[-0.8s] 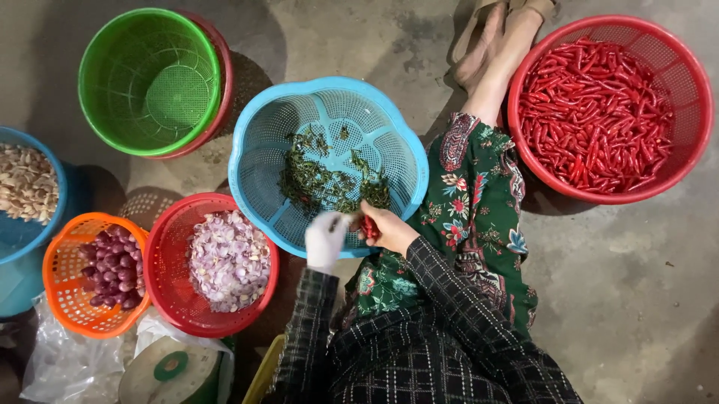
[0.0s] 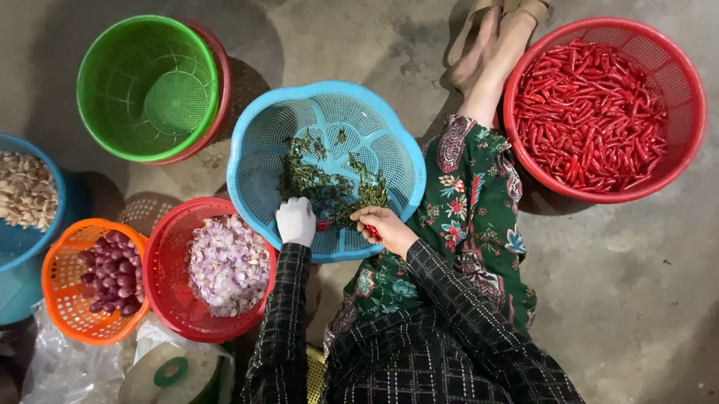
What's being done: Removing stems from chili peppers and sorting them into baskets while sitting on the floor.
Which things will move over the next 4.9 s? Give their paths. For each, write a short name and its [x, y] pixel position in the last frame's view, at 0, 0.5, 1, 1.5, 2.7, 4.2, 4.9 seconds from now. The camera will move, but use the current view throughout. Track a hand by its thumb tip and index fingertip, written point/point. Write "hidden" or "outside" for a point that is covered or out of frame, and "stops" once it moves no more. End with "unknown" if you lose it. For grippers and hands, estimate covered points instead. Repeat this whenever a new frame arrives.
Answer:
handful of red chili peppers: [372, 231] [372, 230] [370, 217] [369, 218] [369, 220] [380, 226] [375, 215]
red chili pepper: [324, 226] [323, 224] [348, 214] hidden hidden hidden hidden
left hand: [308, 210]/[306, 212] [317, 212]/[318, 202] [346, 224]/[343, 218] [360, 231]/[357, 230] [350, 226]/[349, 226] [346, 221]/[341, 216] [351, 222]/[348, 220]

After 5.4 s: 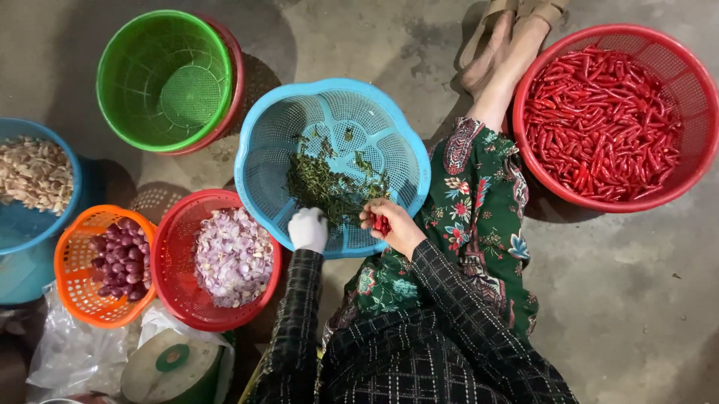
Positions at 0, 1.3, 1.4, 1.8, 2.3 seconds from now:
pile of green chili stems: [328, 187] [328, 187] [328, 187] [331, 186] [337, 201]
left hand: [324, 221]/[320, 216] [308, 204]/[297, 190] [323, 220]/[306, 209] [327, 199]/[324, 184] [338, 229]/[337, 217]
right hand: [370, 204]/[367, 207] [366, 208]/[362, 208] [366, 207]/[363, 208] [371, 208]/[364, 203] [383, 193]/[366, 195]

